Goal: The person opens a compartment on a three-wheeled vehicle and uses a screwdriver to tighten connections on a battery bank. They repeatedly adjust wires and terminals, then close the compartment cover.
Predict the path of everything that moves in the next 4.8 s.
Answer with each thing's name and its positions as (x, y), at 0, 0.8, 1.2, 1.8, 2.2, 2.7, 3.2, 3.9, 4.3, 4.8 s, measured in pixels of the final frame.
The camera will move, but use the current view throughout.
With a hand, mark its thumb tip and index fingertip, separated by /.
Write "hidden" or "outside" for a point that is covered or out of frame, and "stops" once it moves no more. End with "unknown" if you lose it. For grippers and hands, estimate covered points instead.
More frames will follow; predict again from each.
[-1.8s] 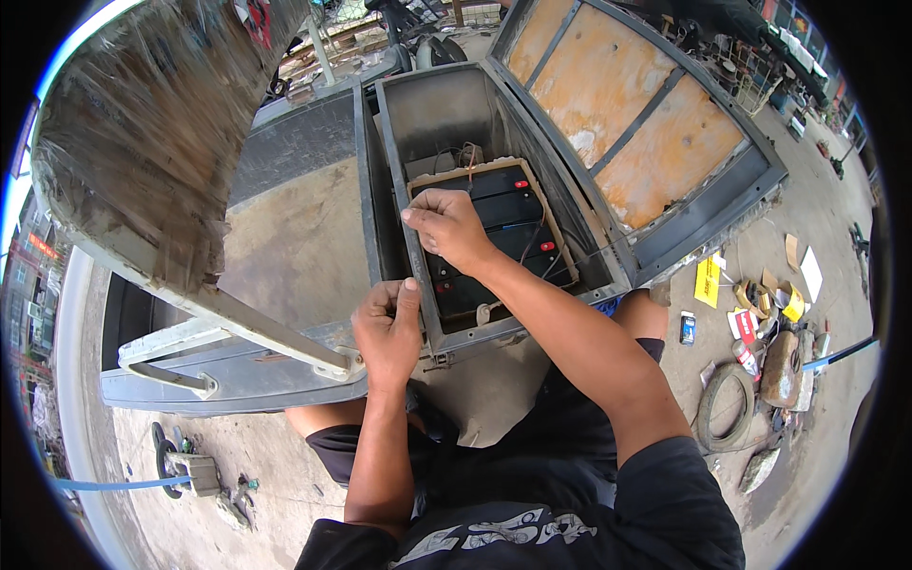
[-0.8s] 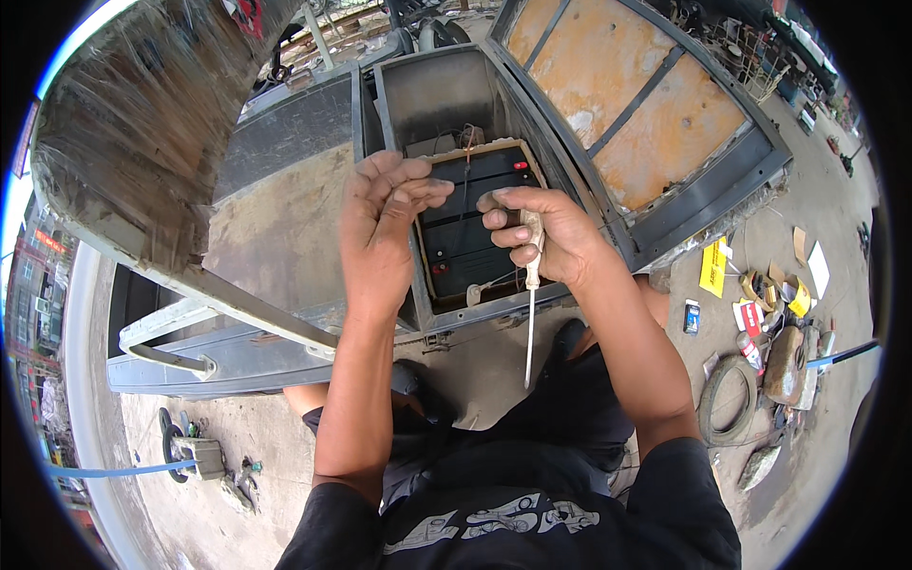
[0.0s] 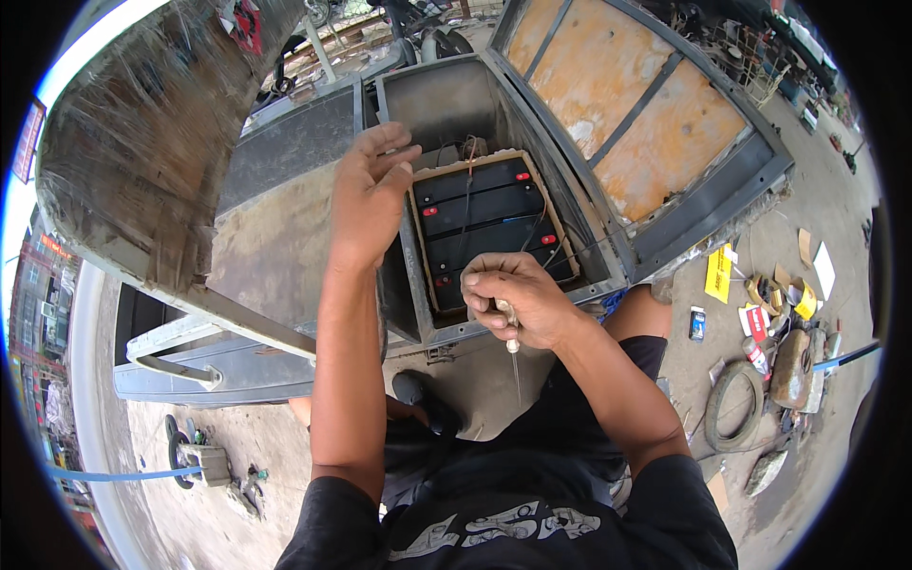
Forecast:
white-handled screwdriver: (512, 341) (520, 308) (525, 304) (525, 304) (520, 321) (524, 309) (527, 302) (525, 301) (516, 219) (500, 128)
short black battery wire: hidden hidden hidden (439, 156) (446, 138) (457, 138) (462, 143) (464, 148) stops
left hand: (404, 169)/(398, 128) (445, 140)/(440, 145) (435, 175)/(432, 178) (432, 192)/(431, 192) (435, 150)/(435, 151) (444, 140)/(450, 135) (450, 140)/(460, 136) (457, 144)/(468, 140) (465, 143)/(475, 137) (461, 157)/(467, 156)
right hand: (469, 280)/(475, 292) (499, 306)/(502, 306) (494, 300)/(501, 296) (497, 301)/(504, 294) (493, 315)/(499, 307) (494, 307)/(501, 304) (497, 302)/(503, 300) (496, 301)/(503, 299) (513, 283)/(517, 297) (492, 52)/(493, 60)

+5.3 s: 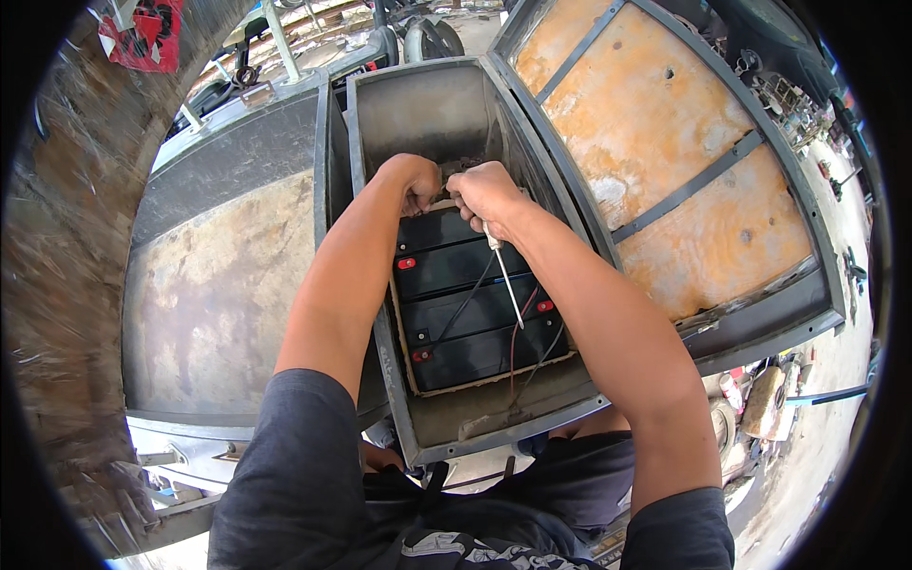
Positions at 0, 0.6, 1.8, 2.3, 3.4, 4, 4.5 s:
white-handled screwdriver: (494, 245) (529, 239) (516, 246) (521, 224) (512, 249) (500, 254) hidden
red battery wire with black sleeve: (498, 224) (516, 238) (505, 256) (512, 241) (502, 259) (494, 268) (501, 260)
left hand: (422, 209)/(423, 211) (406, 207)/(405, 210) (419, 217)/(417, 215) (419, 213)/(416, 215) (438, 203)/(435, 205) (440, 193)/(443, 198) (442, 186)/(449, 185)
right hand: (449, 188)/(457, 195) (503, 189)/(506, 192) (468, 209)/(474, 213) (481, 170)/(484, 176) (467, 212)/(468, 213) (465, 208)/(462, 213) (441, 208)/(452, 198)

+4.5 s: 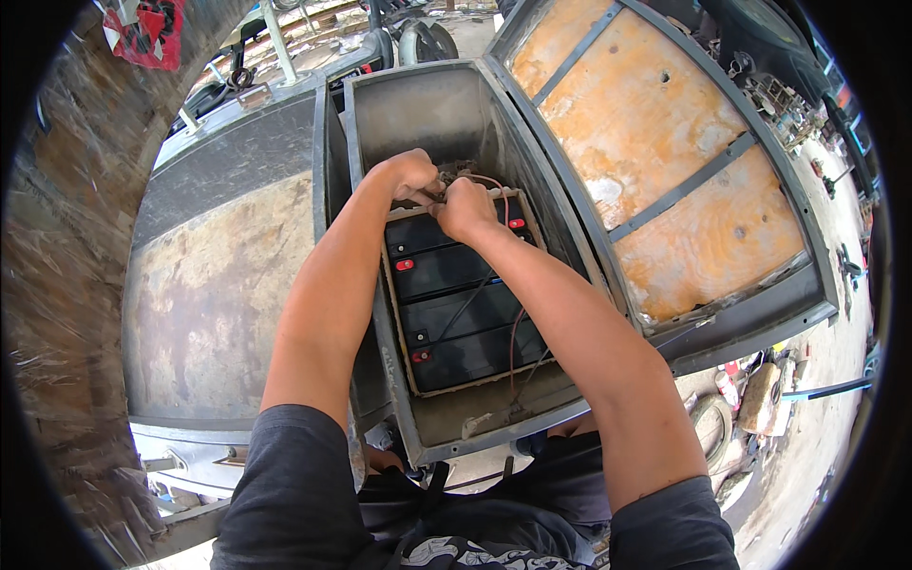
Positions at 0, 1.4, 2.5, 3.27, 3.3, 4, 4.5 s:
white-handled screwdriver: hidden (487, 245) (482, 245) (489, 269) (489, 270) (456, 197) (431, 218)
left hand: (436, 188)/(443, 188) (436, 189)/(435, 191) (435, 189)/(439, 192) (432, 189)/(436, 192) (432, 191)/(436, 191) (416, 215)/(416, 213) (412, 227)/(414, 223)
right hand: (436, 211)/(446, 201) (450, 200)/(449, 208) (439, 205)/(441, 201) (432, 212)/(434, 204) (430, 213)/(433, 204) (455, 137)/(446, 146) (440, 151)/(430, 151)

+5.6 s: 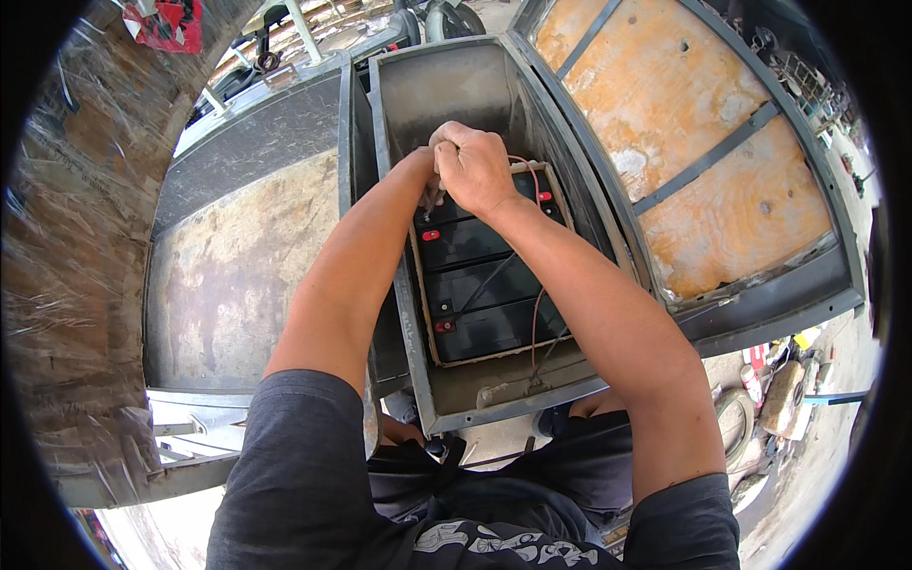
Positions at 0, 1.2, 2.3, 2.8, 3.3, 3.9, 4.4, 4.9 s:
white-handled screwdriver: (436, 187) (427, 194) (428, 199) (427, 204) (430, 207) hidden hidden (421, 201)
right hand: (442, 141)/(439, 148) (430, 153)/(428, 151) (428, 163)/(437, 147) (426, 168)/(438, 151) (421, 167)/(429, 149) (405, 173)/(407, 141) (409, 168)/(399, 140) (401, 145)/(409, 141)

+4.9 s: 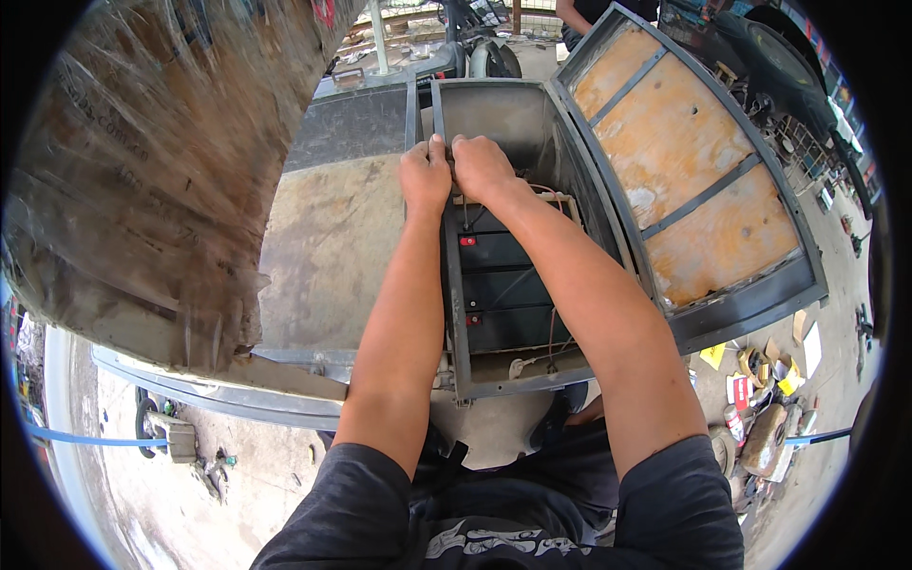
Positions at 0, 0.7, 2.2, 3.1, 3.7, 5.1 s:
left hand: (436, 134)/(438, 155) (418, 131)/(436, 147) stops
right hand: (457, 158)/(462, 156) (456, 169)/(462, 167) (464, 165)/(468, 162) (466, 172)/(469, 158) (472, 168)/(473, 153) (477, 177)/(477, 163)

